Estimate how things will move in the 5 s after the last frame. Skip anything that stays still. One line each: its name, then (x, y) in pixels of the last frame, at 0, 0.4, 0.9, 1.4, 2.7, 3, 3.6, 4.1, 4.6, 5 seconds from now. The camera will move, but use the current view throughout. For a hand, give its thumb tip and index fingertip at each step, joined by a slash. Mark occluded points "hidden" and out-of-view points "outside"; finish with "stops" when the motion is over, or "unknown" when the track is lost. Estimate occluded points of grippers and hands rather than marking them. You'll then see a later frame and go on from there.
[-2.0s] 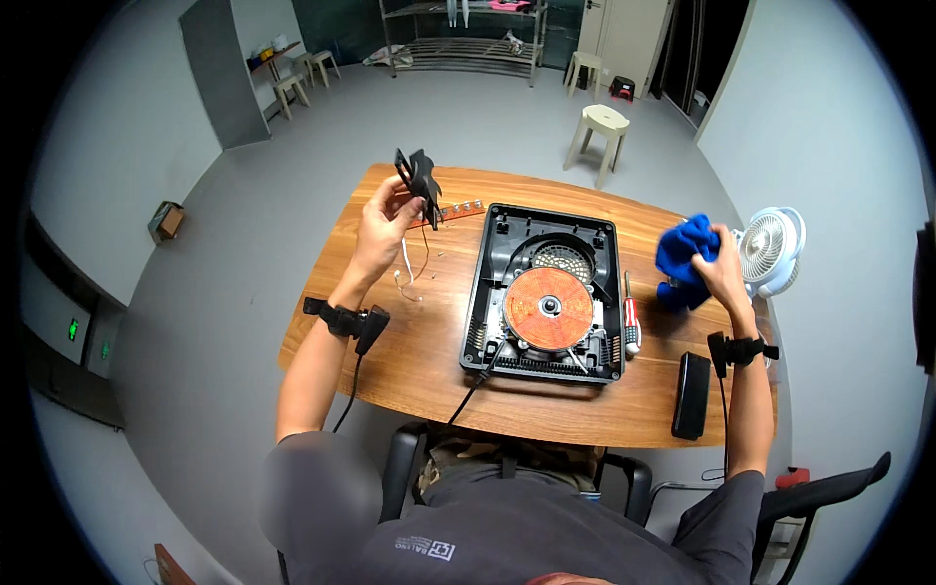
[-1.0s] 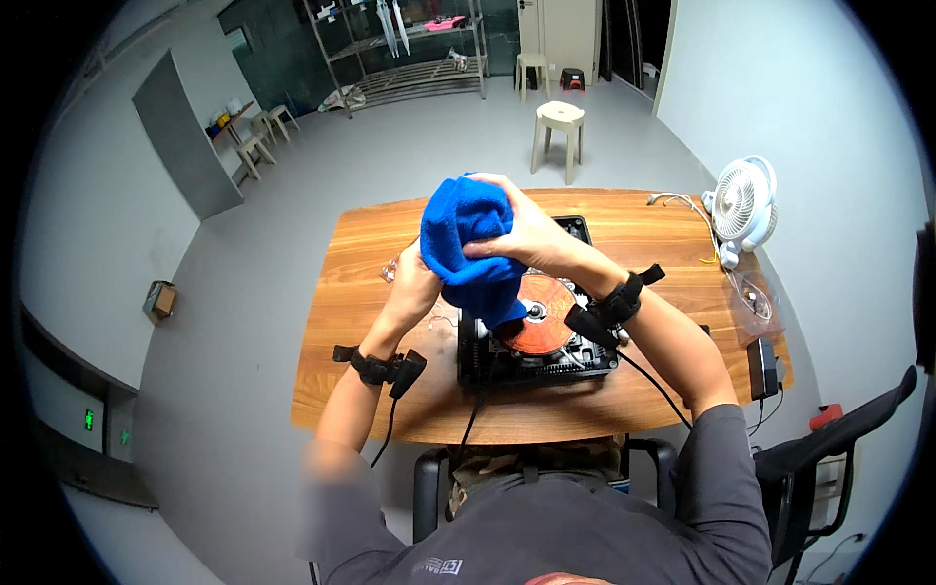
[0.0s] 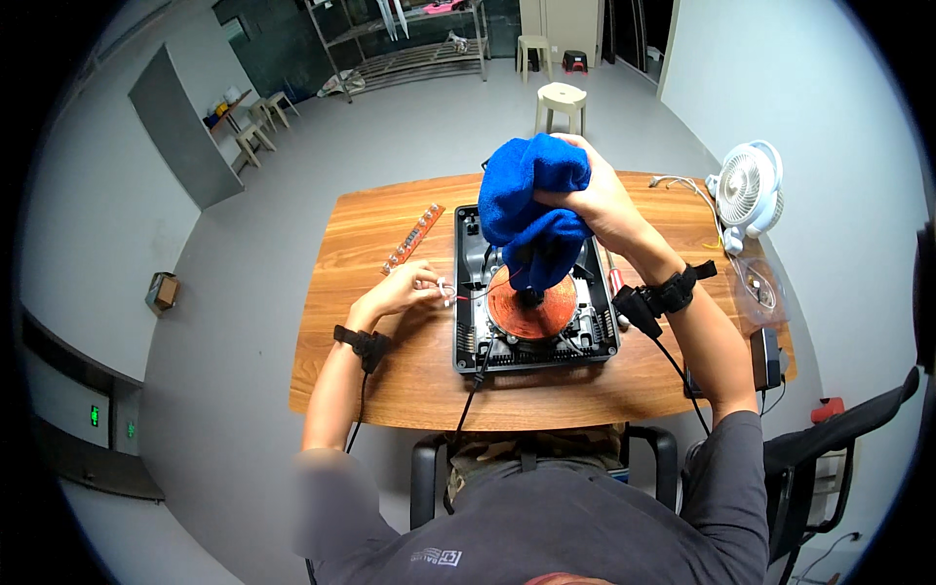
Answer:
black cooling fan with bracket: hidden hidden hidden (537, 235) (512, 164) (521, 185) (484, 188) (495, 200) (534, 230) (527, 226)
blue cloth: (532, 205) (548, 193) (581, 179) (573, 192) (548, 201) (550, 225) (549, 204) (559, 224) (604, 189) (558, 250)
left hand: (441, 289)/(443, 286) (426, 269)/(424, 274) (425, 284)/(429, 275) (535, 244)/(543, 198) (541, 192)/(534, 174) (553, 237)/(545, 192) (510, 202)/(506, 195) (523, 222)/(516, 207) (528, 248)/(526, 220) (535, 257)/(525, 247)
right hand: (535, 197)/(539, 143) (554, 182)/(561, 127) (591, 164)/(599, 112) (579, 179)/(598, 142) (562, 186)/(571, 140) (555, 218)/(555, 164) (539, 207)/(557, 144) (551, 218)/(556, 176) (604, 191)/(612, 129) (554, 255)/(544, 200)

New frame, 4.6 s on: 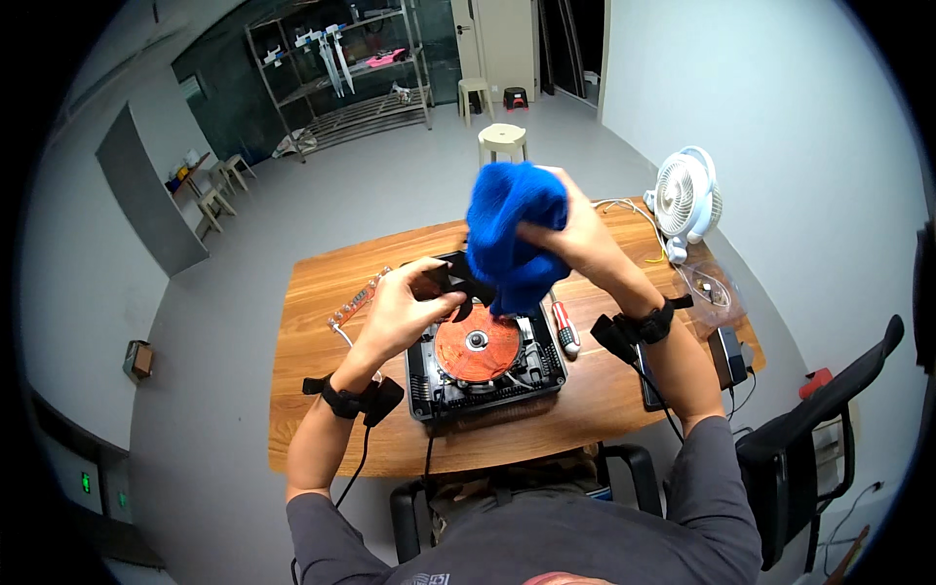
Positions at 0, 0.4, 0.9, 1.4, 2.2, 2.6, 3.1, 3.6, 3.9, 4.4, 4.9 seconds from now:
black cooling fan with bracket: (462, 281) (455, 278) (447, 275) (458, 286) (479, 214) (455, 266) (460, 276) (449, 293) (457, 296) (451, 302) (455, 305)
blue cloth: (515, 234) (486, 297) (508, 272) (518, 261) (506, 260) (507, 265) (531, 255) (500, 283) (512, 287) (502, 281) (506, 283)
left hand: (458, 298)/(454, 273) (465, 306)/(456, 298) (471, 287)/(467, 272) (470, 296)/(469, 280) (448, 270)/(430, 244) (473, 278)/(459, 263) (458, 285)/(457, 278) (466, 305)/(472, 294) (469, 311)/(469, 308) (478, 319)/(477, 311) (481, 322)/(474, 319)
right hand: (512, 237)/(518, 175) (479, 302)/(465, 253) (503, 261)/(502, 233) (523, 271)/(512, 217) (508, 247)/(513, 217) (508, 251)/(507, 230) (537, 233)/(529, 213) (484, 286)/(482, 252) (496, 291)/(490, 262) (487, 284)/(482, 241) (497, 270)/(490, 248)

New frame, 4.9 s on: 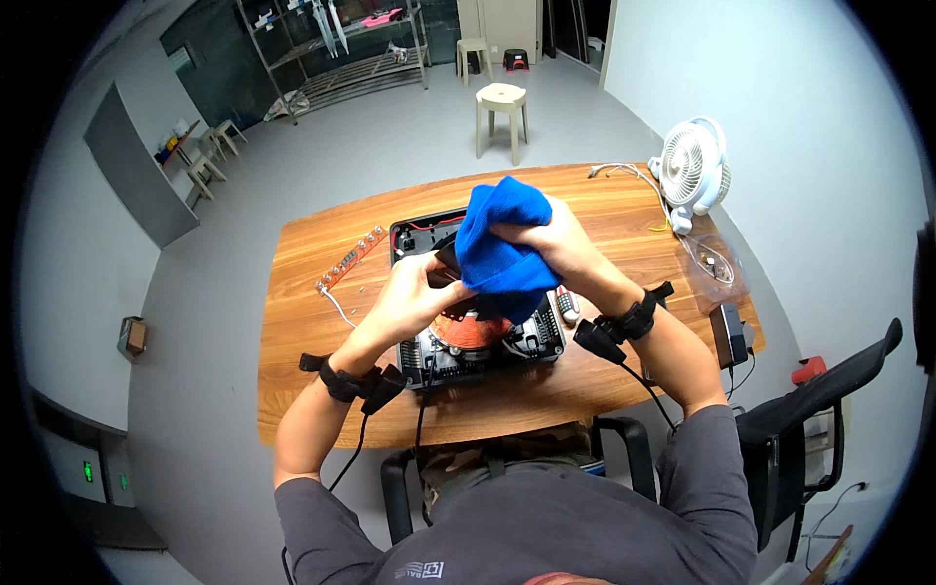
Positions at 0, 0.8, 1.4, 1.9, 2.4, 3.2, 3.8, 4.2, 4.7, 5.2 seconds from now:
black cooling fan with bracket: (448, 268) (450, 292) (444, 253) (436, 234) (444, 251) (460, 248) (442, 232) (465, 219) (466, 233) (468, 247)
blue cloth: (505, 246) (548, 228) (501, 248) (569, 213) (610, 216) (620, 232) stops
left hand: (475, 287)/(468, 283) (446, 297)/(439, 293) (468, 264)/(466, 262) (435, 241)/(436, 231) (443, 257)/(439, 255) (456, 265)/(468, 241) (441, 255)/(447, 226) (409, 243)/(405, 238) (432, 250)/(433, 229) (435, 260)/(432, 251)
right hand: (494, 231)/(486, 207) (553, 202)/(545, 180) (478, 260)/(486, 198) (555, 203)/(565, 145) (614, 218)/(613, 183) (494, 230)/(477, 222) (483, 240)/(471, 230) (495, 228)/(490, 207) (493, 240)/(487, 222) (494, 256)/(491, 239)

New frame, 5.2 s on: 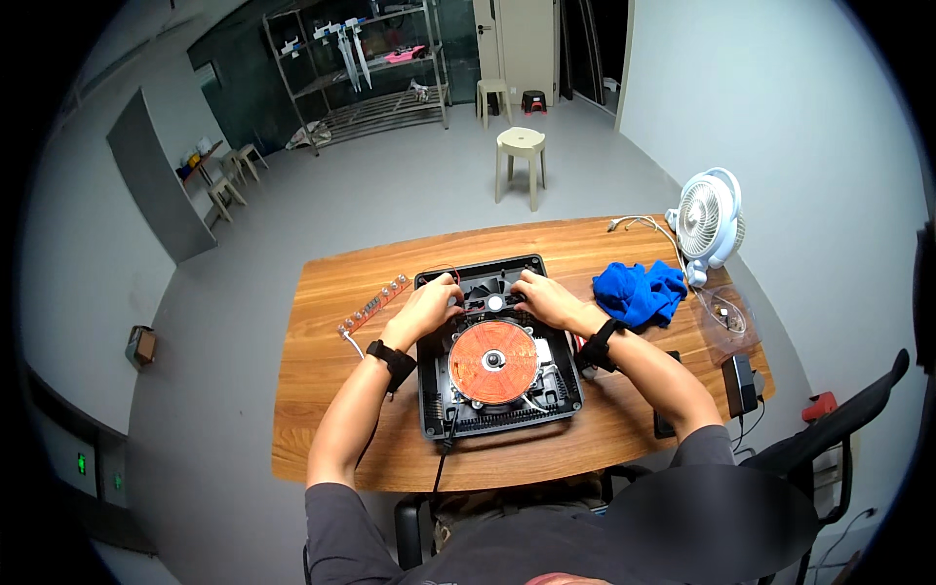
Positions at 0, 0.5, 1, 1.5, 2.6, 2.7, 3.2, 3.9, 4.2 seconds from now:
left hand: (459, 311)/(457, 301) (462, 316)/(461, 306) (462, 325)/(461, 309) (461, 325)/(459, 311) (441, 325)/(442, 323) (441, 326)/(441, 324) (427, 348)/(429, 340) (427, 356)/(423, 358) (426, 354)/(422, 355)

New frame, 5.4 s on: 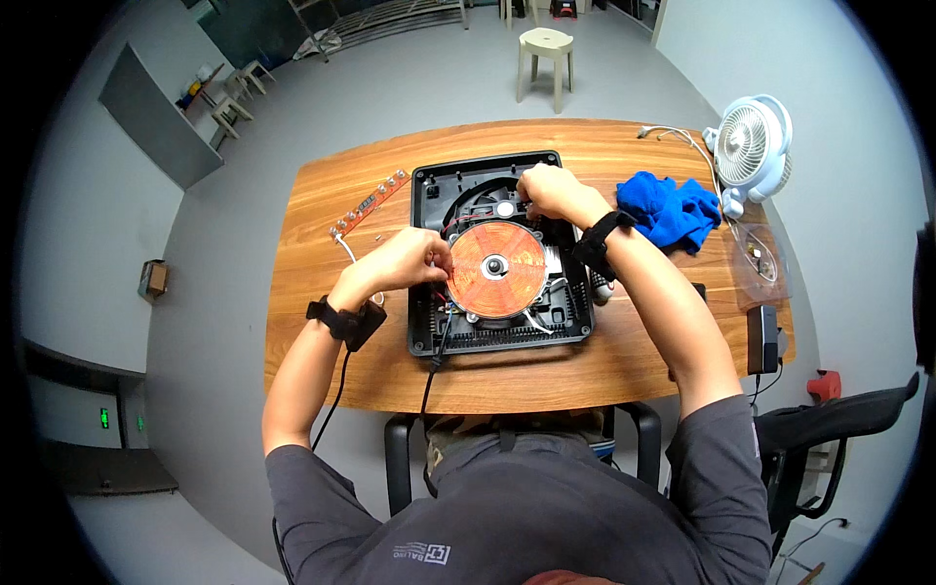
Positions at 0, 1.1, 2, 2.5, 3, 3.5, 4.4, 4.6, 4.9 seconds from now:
left hand: (442, 277)/(443, 267) (440, 316)/(439, 308) (446, 290)/(441, 285) (446, 287)/(439, 285) (447, 289)/(442, 285) (446, 290)/(441, 286) (450, 295)/(448, 289) (449, 293)/(445, 289) (448, 304)/(445, 294)

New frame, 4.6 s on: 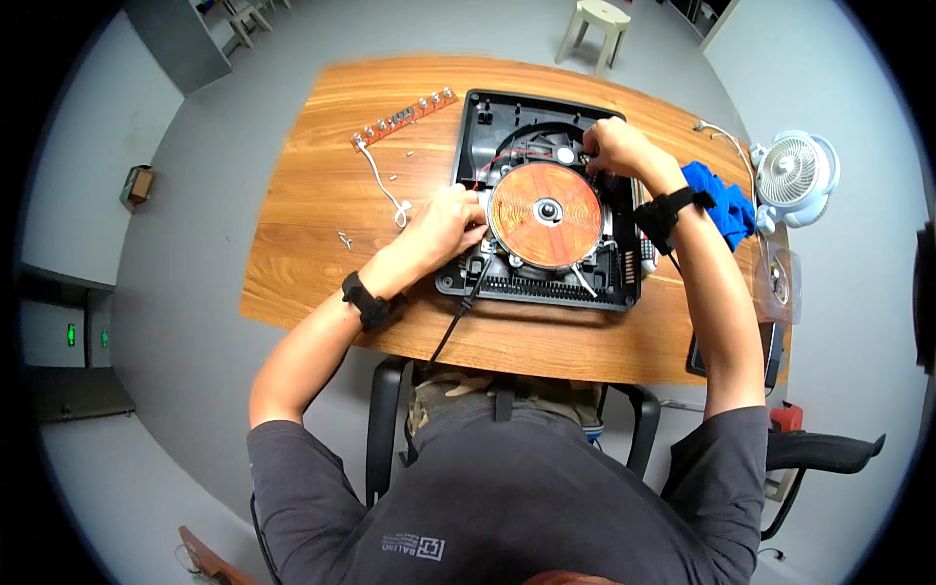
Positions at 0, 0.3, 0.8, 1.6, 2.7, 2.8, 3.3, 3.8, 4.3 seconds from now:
red and white screwdriver: (646, 250) (646, 250) (646, 250) (646, 250) (646, 250) (646, 250) (646, 250) (646, 250) (650, 228)
small silver screw: (393, 178) (393, 178) (393, 178) (393, 178) (401, 166) (397, 157) (383, 150) (454, 159) (502, 158)
left hand: (482, 229)/(479, 224) (481, 241)/(478, 230) (456, 213)/(457, 201) (373, 186)/(379, 176) (392, 164)/(397, 157) (390, 157)/(393, 151) (379, 154)/(372, 153) (447, 159)/(450, 154) (495, 160)/(496, 157)
right hand: (593, 171)/(594, 155) (588, 171)/(589, 155) (585, 175)/(580, 153) (586, 172)/(584, 153) (582, 171)/(583, 152) (581, 171)/(582, 152) (593, 165)/(583, 144) (644, 194)/(664, 187) (637, 231)/(655, 223)

